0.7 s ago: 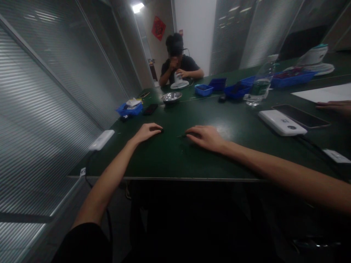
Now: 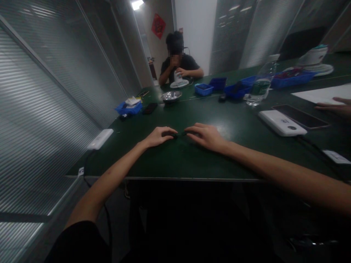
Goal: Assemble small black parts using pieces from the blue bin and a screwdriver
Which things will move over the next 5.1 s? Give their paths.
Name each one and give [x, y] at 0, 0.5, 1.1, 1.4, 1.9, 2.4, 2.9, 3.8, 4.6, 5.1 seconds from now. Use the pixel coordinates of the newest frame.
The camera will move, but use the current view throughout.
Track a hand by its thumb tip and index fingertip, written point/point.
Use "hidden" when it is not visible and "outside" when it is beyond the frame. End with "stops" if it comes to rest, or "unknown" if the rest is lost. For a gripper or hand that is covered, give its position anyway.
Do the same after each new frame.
black and green screwdriver: [189, 133] [189, 133] [192, 126] [187, 126] [185, 118] [186, 120] [184, 120] [187, 119] stops
small black plastic housing: [175, 136] [177, 136] [173, 131] [173, 127] [172, 125] [173, 124] [172, 125] [154, 119] [142, 119] [142, 119]
left hand: [172, 138]/[177, 134] [174, 139]/[180, 135] [170, 134]/[177, 128] [171, 131]/[176, 121] [172, 129]/[176, 120] [171, 128]/[176, 119] [172, 128]/[176, 119] [152, 120]/[154, 120] [139, 117]/[140, 116] [139, 114]/[140, 116]
right hand: [190, 136]/[185, 132] [189, 136]/[185, 131] [193, 127]/[190, 127] [189, 128]/[183, 125] [184, 118]/[183, 118] [185, 120]/[183, 120] [183, 120]/[182, 121] [186, 119]/[185, 119] stops

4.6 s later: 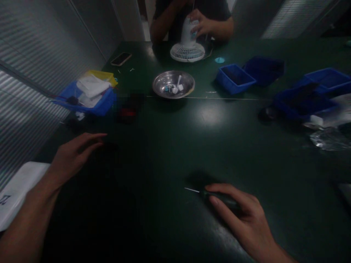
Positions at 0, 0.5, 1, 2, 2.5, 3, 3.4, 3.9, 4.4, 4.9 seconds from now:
black and green screwdriver: [212, 197] [212, 195] [212, 194] [220, 193] [221, 192] [220, 193] [217, 192] [216, 195] [215, 196] [212, 198]
small black plastic housing: [110, 147] [110, 147] [110, 147] [113, 146] [113, 146] [114, 146] [142, 162] [184, 188] [187, 191] [188, 195]
left hand: [102, 144]/[106, 136] [102, 141]/[105, 140] [95, 136]/[95, 133] [109, 147]/[111, 144] [111, 148]/[113, 142] [113, 145]/[113, 142] [141, 164]/[143, 160] [179, 188]/[187, 185] [180, 189]/[188, 188] [182, 192]/[191, 191]
right hand: [211, 197]/[206, 190] [212, 197]/[207, 190] [212, 195]/[207, 190] [220, 194]/[214, 188] [222, 191]/[216, 187] [220, 193]/[215, 188] [217, 193]/[211, 187] [213, 198]/[208, 192] [212, 199]/[206, 194] [210, 203]/[204, 197]

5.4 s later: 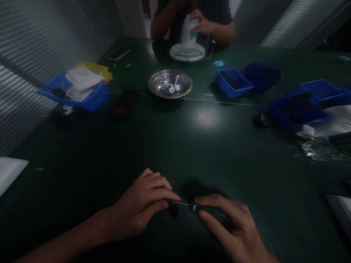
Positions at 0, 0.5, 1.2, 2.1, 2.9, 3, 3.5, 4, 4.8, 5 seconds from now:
black and green screwdriver: [203, 210] [194, 214] [219, 200] [220, 201] [219, 200] [219, 200] [219, 200] [226, 207] [228, 219] [228, 221]
small black plastic housing: [173, 210] [174, 216] [176, 204] [116, 144] [114, 149] [114, 149] [114, 151] [117, 154] [175, 201] [178, 201]
tiny green circuit board: [172, 202] [173, 190] [175, 177] [116, 136] [113, 137] [114, 139] hidden hidden [174, 199] [175, 199]
left hand: [167, 202]/[182, 204] [172, 212]/[185, 213] [166, 205]/[177, 201] [113, 139]/[113, 134] [112, 140]/[110, 133] [113, 142]/[112, 136] [115, 154]/[117, 145] [115, 159]/[117, 150] [170, 203]/[180, 200] [171, 202]/[181, 195]
right hand: [201, 212]/[195, 206] [198, 220]/[186, 211] [219, 201]/[213, 196] [219, 201]/[213, 196] [219, 202]/[212, 195] [219, 202]/[212, 195] [219, 201]/[212, 195] [227, 209]/[220, 202] [227, 220]/[220, 212] [228, 221]/[220, 214]

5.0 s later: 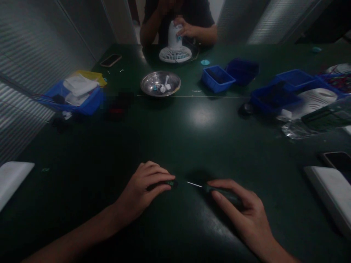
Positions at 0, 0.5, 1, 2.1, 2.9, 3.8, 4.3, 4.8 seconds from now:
black and green screwdriver: [214, 192] [203, 201] [202, 204] [211, 195] [211, 195] [210, 195] [205, 202] [203, 201]
small black plastic housing: [173, 183] [172, 194] [183, 205] [134, 145] [134, 149] [139, 149] [174, 190] [174, 194]
tiny green circuit board: [171, 183] [173, 192] hidden [149, 149] [135, 144] [138, 148] [171, 190] [172, 192]
left hand: [167, 185]/[175, 178] [171, 194]/[176, 190] [177, 205]/[181, 200] [131, 150]/[133, 143] [132, 148]/[133, 144] [137, 154]/[138, 147] [169, 193]/[175, 188] [170, 194]/[176, 190]
right hand: [214, 191]/[208, 188] [202, 207]/[196, 199] [202, 210]/[195, 200] [211, 195]/[205, 189] [211, 196]/[205, 190] [210, 196]/[205, 189] [204, 205]/[197, 198] [204, 206]/[197, 199]

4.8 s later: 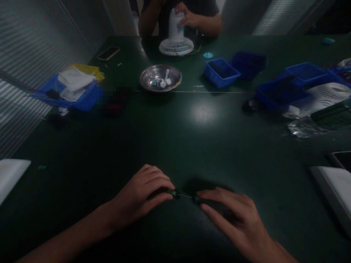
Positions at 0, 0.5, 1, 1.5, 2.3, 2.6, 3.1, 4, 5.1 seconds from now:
black and green screwdriver: [205, 202] [203, 204] [215, 196] [215, 196] [215, 195] [215, 196] [214, 196] [213, 198] [203, 207]
small black plastic housing: [174, 194] [177, 200] [176, 201] [131, 148] [108, 140] [108, 140] [109, 140] [142, 158] [177, 205]
tiny green circuit board: [172, 192] [177, 196] [178, 184] [131, 141] hidden hidden hidden [142, 155] [174, 202]
left hand: [170, 195]/[176, 191] [173, 202]/[179, 196] [171, 203]/[178, 199] [125, 152]/[129, 146] [100, 134]/[98, 131] [98, 136]/[96, 133] [105, 142]/[104, 136] [133, 164]/[141, 160] [169, 204]/[180, 200]
right hand: [205, 207]/[198, 200] [203, 210]/[196, 200] [215, 198]/[209, 191] [215, 197]/[209, 190] [214, 196]/[208, 190] [215, 196]/[209, 190] [215, 196]/[209, 190] [212, 199]/[205, 192] [202, 214]/[194, 203]

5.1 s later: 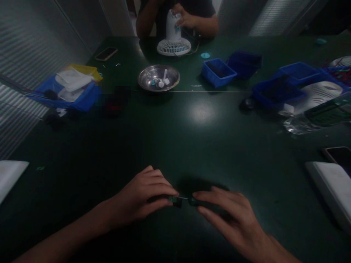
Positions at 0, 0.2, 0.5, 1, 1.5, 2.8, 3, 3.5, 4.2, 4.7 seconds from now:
black and green screwdriver: [202, 203] [205, 198] [204, 203] [201, 204] [203, 198] [213, 189] [213, 190] [210, 189] [214, 191] [213, 190]
small black plastic housing: [177, 202] [175, 197] [174, 193] [174, 199] [175, 200] [111, 140] stops
tiny green circuit board: [174, 199] [173, 197] [171, 194] [171, 193] [172, 192] [180, 186] [180, 186] [180, 188] [104, 135] [107, 138]
left hand: [169, 202]/[180, 197] [168, 200]/[181, 189] [167, 198]/[179, 189] [168, 200]/[178, 195] [168, 201]/[183, 188] [157, 177]/[163, 167] [173, 189]/[179, 180] [176, 191]/[179, 189] [102, 138]/[98, 135] [107, 142]/[103, 137]
right hand: [201, 210]/[193, 199] [205, 202]/[198, 193] [206, 205]/[198, 198] [202, 208]/[194, 200] [204, 203]/[196, 194] [214, 190]/[207, 184] [213, 190]/[207, 184] [209, 190]/[203, 185] [213, 192]/[207, 185] [213, 191]/[207, 185]

